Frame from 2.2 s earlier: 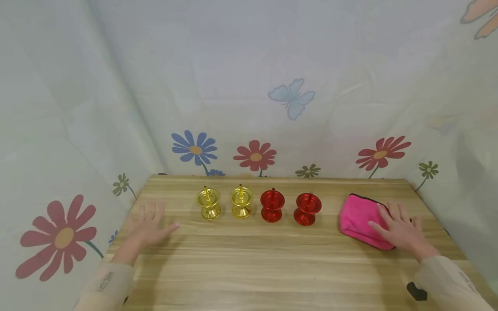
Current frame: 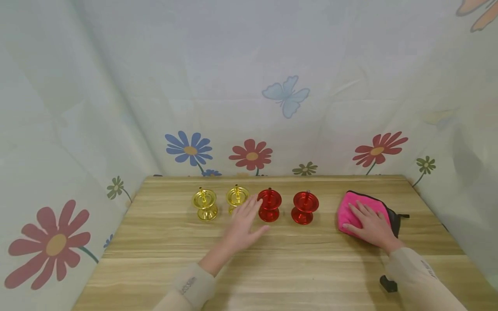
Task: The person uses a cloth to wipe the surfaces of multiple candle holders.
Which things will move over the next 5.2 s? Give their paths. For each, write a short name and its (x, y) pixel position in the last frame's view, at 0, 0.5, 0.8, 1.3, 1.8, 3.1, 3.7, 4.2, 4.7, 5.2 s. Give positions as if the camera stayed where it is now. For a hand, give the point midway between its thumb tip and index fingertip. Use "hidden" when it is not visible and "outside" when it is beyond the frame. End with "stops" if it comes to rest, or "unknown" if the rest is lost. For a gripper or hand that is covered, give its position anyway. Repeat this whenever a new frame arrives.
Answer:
red metallic candle holder: (304, 207) (304, 207) (304, 207) (304, 207) (304, 207) (307, 208) (309, 215) (306, 216) (304, 217) (307, 226)
pink cloth with dark trim: (366, 218) (366, 218) (366, 218) (366, 218) (366, 218) (366, 216) (369, 216) (373, 219) (363, 217) (344, 221)
left hand: (261, 210) (279, 209) (288, 205) (297, 203) (298, 200) (300, 201) (305, 208) (302, 210) (301, 211) (307, 223)
right hand: (339, 214) (337, 215) (336, 215) (334, 214) (334, 216) (340, 216) (346, 213) (361, 203) (357, 196) (339, 199)

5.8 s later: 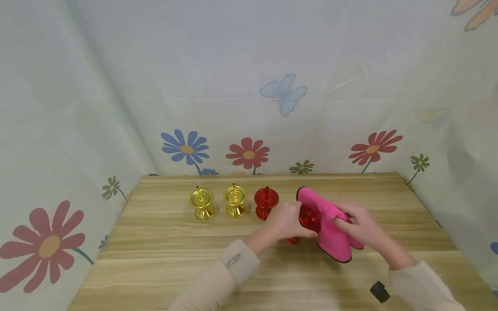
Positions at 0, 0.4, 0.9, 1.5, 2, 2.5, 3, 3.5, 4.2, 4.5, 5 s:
red metallic candle holder: (304, 223) (302, 219) (303, 219) (301, 218) (297, 219) (296, 218) (296, 219) (298, 220) (295, 220) (295, 221) (292, 223)
pink cloth with dark trim: (331, 225) (326, 221) (329, 229) (329, 232) (333, 227) (333, 227) (334, 227) (326, 225) (327, 228) (329, 235) (329, 234)
right hand: (320, 210) (317, 211) (317, 209) (319, 209) (319, 209) (322, 204) (320, 206) (301, 215) (298, 216) (299, 216) (296, 221)

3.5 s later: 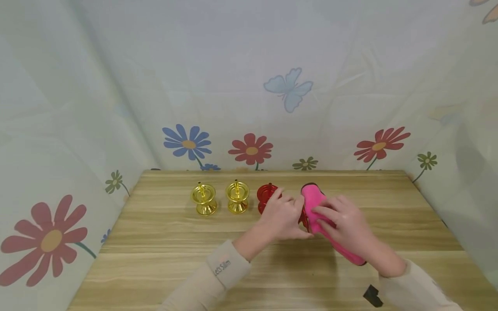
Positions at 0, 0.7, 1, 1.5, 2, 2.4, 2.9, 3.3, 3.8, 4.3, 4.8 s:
red metallic candle holder: (302, 219) (299, 218) (298, 219) (295, 222) (295, 224) (294, 223) (293, 222) (292, 223) (289, 226) stops
pink cloth with dark trim: (331, 225) (333, 227) (334, 234) (334, 233) (333, 238) (332, 236) (332, 236) (328, 238) (328, 237) (325, 238) (322, 239)
left hand: (300, 216) (299, 217) (301, 216) (299, 223) (297, 219) (298, 221) (297, 219) (294, 223) (293, 224) stops
right hand: (306, 214) (302, 215) (303, 214) (299, 219) (297, 221) (296, 221) (297, 221) (295, 223) (293, 225) stops

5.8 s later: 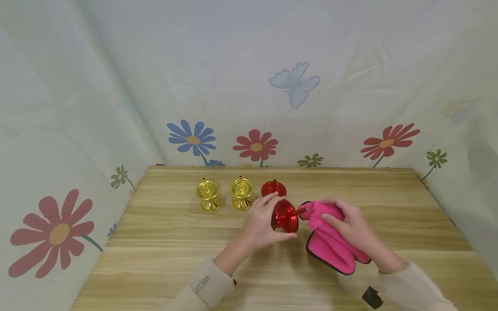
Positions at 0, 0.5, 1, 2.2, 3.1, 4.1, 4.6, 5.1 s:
red metallic candle holder: (283, 218) (288, 218) (287, 218) (289, 227) (295, 222) (295, 222) (290, 230) (294, 223)
pink cloth with dark trim: (333, 237) (320, 239) (312, 245) (321, 254) stops
left hand: (285, 214) (291, 215) stops
right hand: (314, 207) (303, 207) (297, 213) (303, 217) (307, 213) stops

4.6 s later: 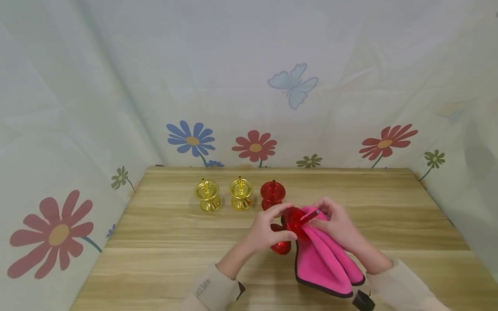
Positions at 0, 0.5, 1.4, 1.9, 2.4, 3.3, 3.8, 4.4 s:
red metallic candle holder: (289, 230) (293, 223) (293, 222) (291, 226) (289, 232) (278, 209) stops
pink cloth with dark trim: (324, 254) (321, 253) (321, 253) (324, 254) (322, 245) (301, 234) (293, 237) (292, 236)
left hand: (292, 217) (293, 214) (293, 214) (294, 221) (292, 222) (269, 196) stops
right hand: (302, 214) (303, 211) (303, 212) (300, 216) (301, 211) (302, 207) (291, 216) (286, 215)

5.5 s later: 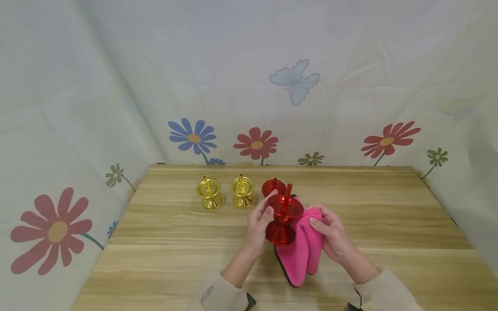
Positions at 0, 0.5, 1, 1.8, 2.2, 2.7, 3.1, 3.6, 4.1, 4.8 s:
red metallic candle holder: (283, 219) (287, 213) (286, 216) (288, 216) (289, 214) (292, 216) (294, 216) (298, 215) (298, 219) (297, 212)
pink cloth with dark trim: (302, 242) (304, 235) (306, 238) (307, 238) (308, 239) (314, 239) (316, 240) (319, 238) (323, 242) (320, 237)
left hand: (270, 196) (271, 194) (273, 193) (278, 197) (275, 193) (282, 198) (277, 196) (285, 202) (281, 199) (289, 202)
right hand: (301, 214) (302, 210) (305, 212) (306, 212) (307, 210) (310, 210) stops

